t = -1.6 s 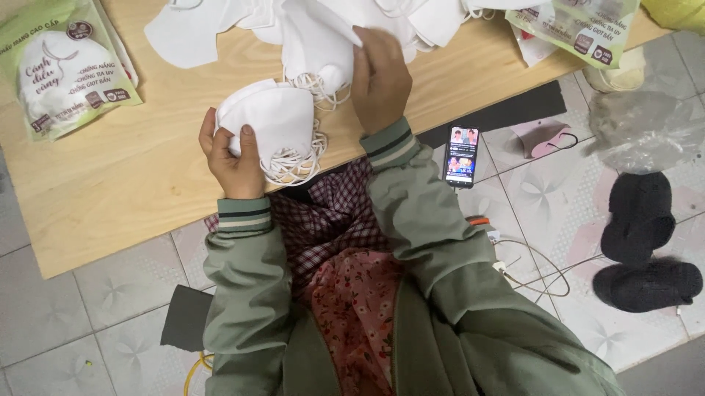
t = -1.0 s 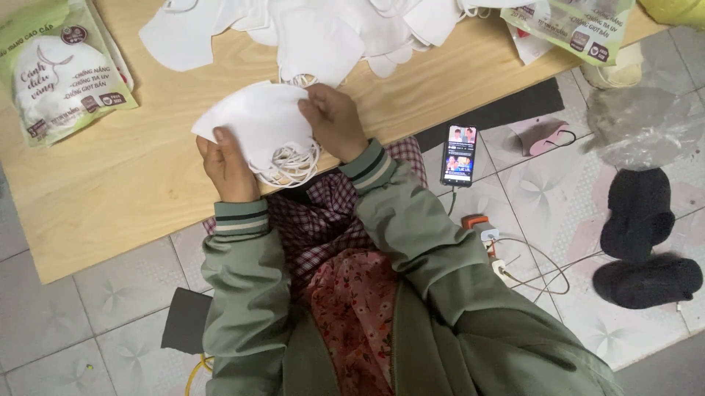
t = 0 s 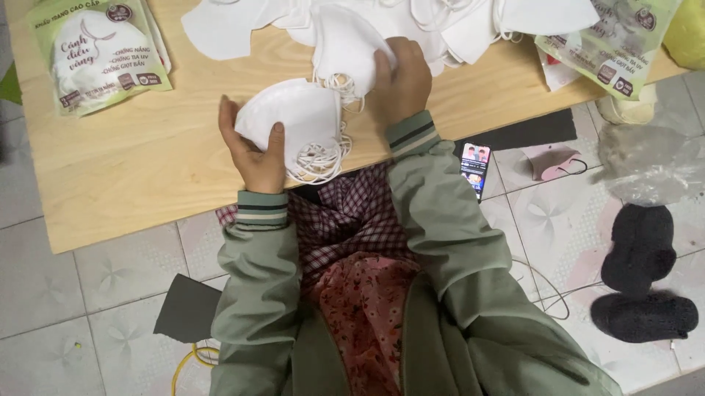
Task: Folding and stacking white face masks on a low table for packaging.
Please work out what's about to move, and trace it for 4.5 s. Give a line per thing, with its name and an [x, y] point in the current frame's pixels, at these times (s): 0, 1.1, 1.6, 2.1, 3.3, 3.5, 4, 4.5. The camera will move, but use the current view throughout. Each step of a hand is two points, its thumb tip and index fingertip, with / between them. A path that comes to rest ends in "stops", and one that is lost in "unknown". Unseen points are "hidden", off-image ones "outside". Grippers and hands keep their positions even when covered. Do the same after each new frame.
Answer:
stack of white face masks: [295, 123] [301, 125] [300, 125] [299, 140] [297, 127] [300, 127] [299, 135] [297, 124]
white face mask: [347, 49] [301, 118] hidden hidden hidden hidden hidden hidden
white face mask: hidden [350, 40] [346, 42] [304, 107] [296, 120] [299, 120] hidden hidden
white face mask: hidden hidden hidden [350, 34] [347, 40] [353, 38] [293, 122] [297, 120]
left hand: [279, 128]/[226, 102] [283, 129]/[272, 130] [282, 128]/[273, 130] [270, 124]/[270, 127] [277, 126]/[269, 117] [279, 129]/[245, 102] [276, 122]/[268, 109] [276, 124]/[267, 111]
right hand: [380, 54]/[386, 45] [375, 54]/[393, 14] [379, 35]/[378, 25] [340, 83]/[341, 79] [383, 34]/[384, 28] [398, 32]/[407, 23] [323, 109]/[329, 95] [377, 57]/[389, 25]

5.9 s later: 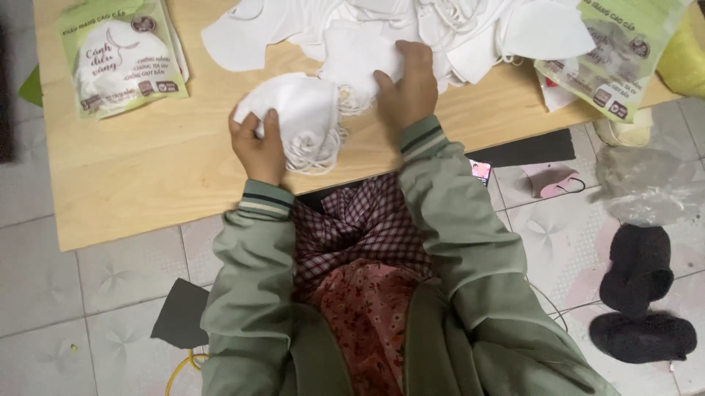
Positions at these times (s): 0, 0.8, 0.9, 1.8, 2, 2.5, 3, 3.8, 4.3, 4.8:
stack of white face masks: [297, 117] [300, 101] [300, 101] [300, 101] [300, 101] [300, 101] [300, 101] [300, 101] hidden hidden
bundle of white face masks: hidden [256, 94] [256, 95] [254, 78] [262, 74] [286, 81] [239, 87] [261, 80] [258, 82] [277, 85]
white face mask: [358, 57] [354, 50] [357, 48] [354, 55] [343, 47] [333, 44] [320, 32] [310, 35] [281, 66] [279, 65]
left hand: [271, 114]/[267, 110] [237, 113]/[235, 105] [236, 114]/[233, 105] [219, 71]/[214, 58] [230, 67]/[210, 49] [250, 79]/[255, 55] [204, 71]/[207, 56] [221, 63]/[231, 58] [176, 48]/[218, 48] [233, 72]/[236, 66]
right hand: [381, 75]/[398, 45] [379, 56]/[387, 37] [385, 53]/[391, 41] [382, 52]/[386, 43] [377, 47]/[380, 38] [360, 57]/[364, 31] [337, 46]/[338, 30] [342, 48]/[342, 38] [320, 70]/[320, 71] [327, 68]/[326, 66]

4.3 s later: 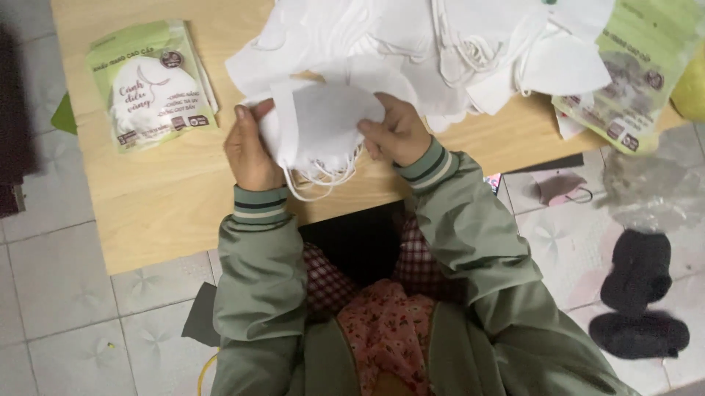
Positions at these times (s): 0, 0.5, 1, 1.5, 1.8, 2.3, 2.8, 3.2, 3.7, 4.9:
stack of white face masks: hidden hidden hidden [305, 126] [303, 128] [346, 58] [342, 41] stops
bundle of white face masks: [303, 132] [319, 131] [315, 120] [229, 105] [241, 107] [298, 110] [299, 110] [295, 113] stops
white face mask: [328, 121] [324, 117] [314, 112] hidden hidden hidden hidden hidden hidden hidden
white face mask: hidden hidden hidden hidden hidden hidden hidden [353, 71] [314, 93] [289, 105]
left hand: [233, 109]/[266, 102] [276, 119]/[278, 113] [259, 108]/[261, 84] [192, 114]/[172, 99] [200, 112]/[194, 96] [273, 111]/[263, 91] [276, 108]/[273, 94] [269, 104]/[269, 93] [231, 102]/[265, 91] [261, 104]/[257, 90]
right hand: [362, 122]/[360, 121] [366, 117]/[364, 115] [346, 112]/[348, 109] [314, 140]/[333, 81] [316, 147]/[322, 84] [369, 69]/[399, 13] [376, 64]/[395, 37] [373, 67]/[386, 47] [345, 96]/[352, 69] [395, 38]/[403, 25]

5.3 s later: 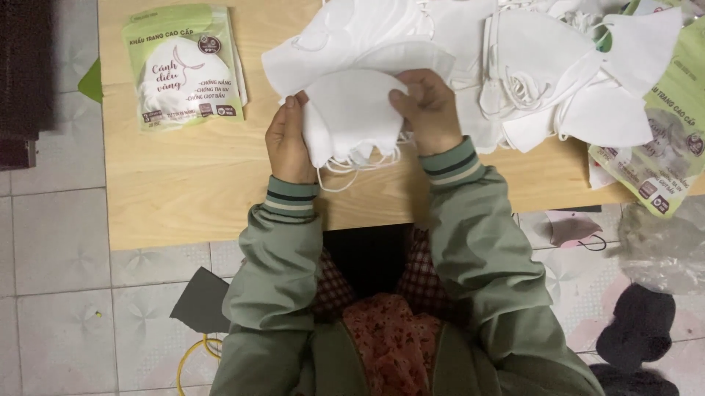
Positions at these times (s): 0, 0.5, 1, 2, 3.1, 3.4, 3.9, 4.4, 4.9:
bundle of white face masks: [336, 126] [339, 129] [340, 125] [325, 116] [327, 119] [326, 120] [342, 127] [309, 104] [314, 118]
white face mask: hidden [359, 91] [340, 115] hidden hidden hidden hidden hidden hidden
white face mask: hidden hidden hidden [391, 81] [327, 112] hidden hidden hidden hidden
white face mask: hidden hidden hidden hidden [405, 70] [395, 78] [346, 120] hidden hidden
left hand: [290, 104]/[307, 96] [296, 107]/[307, 93] [316, 118]/[304, 87] [291, 102]/[293, 93] [302, 114]/[296, 97] [296, 106]/[297, 95] [300, 118]/[304, 110] [258, 91]/[264, 104] [292, 95]/[299, 86]
right hand: [394, 97]/[400, 80] [407, 81]/[409, 71] [383, 93]/[389, 82] [419, 77]/[432, 75] [443, 60]/[448, 54] [438, 69]/[447, 58] [376, 104]/[386, 93] [356, 91]/[359, 83] [347, 99]/[350, 93]

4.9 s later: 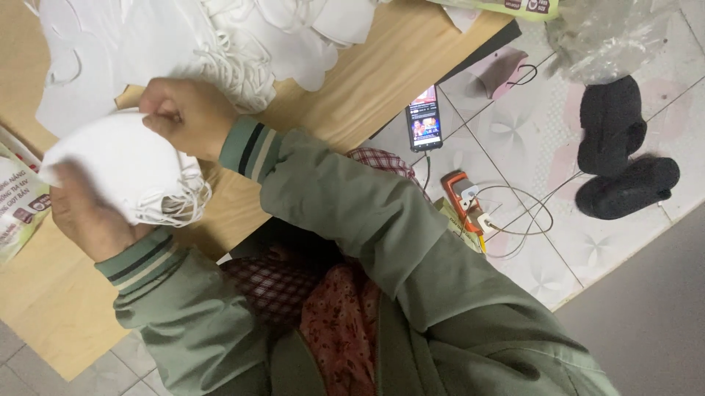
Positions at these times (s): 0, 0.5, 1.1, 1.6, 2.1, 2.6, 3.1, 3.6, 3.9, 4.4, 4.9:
bundle of white face masks: [123, 167] [139, 178] [142, 176] [139, 160] [145, 155] [145, 154] [144, 156] [151, 156] [153, 158] [151, 148] [159, 155]
left hand: [59, 169]/[77, 146] [99, 176]/[74, 156] [19, 204]/[87, 160] [28, 204]/[92, 152] [46, 182]/[72, 132] [48, 186]/[73, 133] [49, 186]/[95, 133] [62, 176]/[106, 136] [59, 174]/[106, 140] [168, 206]/[96, 118] [187, 215]/[133, 134]
right hand: [153, 121]/[146, 114] [158, 132]/[78, 137] [189, 162]/[160, 126] [169, 170]/[153, 121] [194, 157]/[166, 121] [179, 154]/[163, 124] [179, 162]/[146, 110] [175, 160]/[155, 108] [178, 160]/[161, 113] [188, 163]/[162, 103] [197, 163]/[169, 108]

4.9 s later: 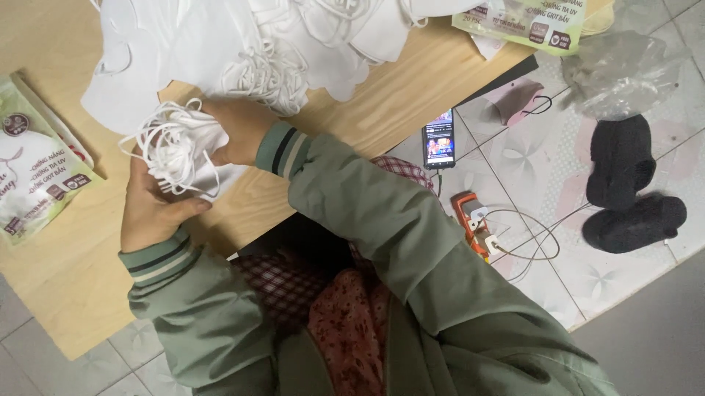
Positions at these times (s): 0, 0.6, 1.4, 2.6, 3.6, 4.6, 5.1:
bundle of white face masks: [185, 148] [186, 148] [157, 139] [166, 139] [151, 142] [167, 139] [170, 137]
left hand: [208, 208]/[165, 127] [185, 149]/[167, 138] [133, 137]/[149, 127] [137, 139]/[172, 110] [137, 151]/[153, 127] [133, 140]/[165, 116] [133, 139]/[168, 111]
right hand: [218, 159]/[197, 105] [214, 161]/[191, 102] [181, 109]/[174, 99] [193, 133]/[184, 106] [190, 131]/[174, 106] [192, 146]/[181, 108] [209, 130]/[190, 66]

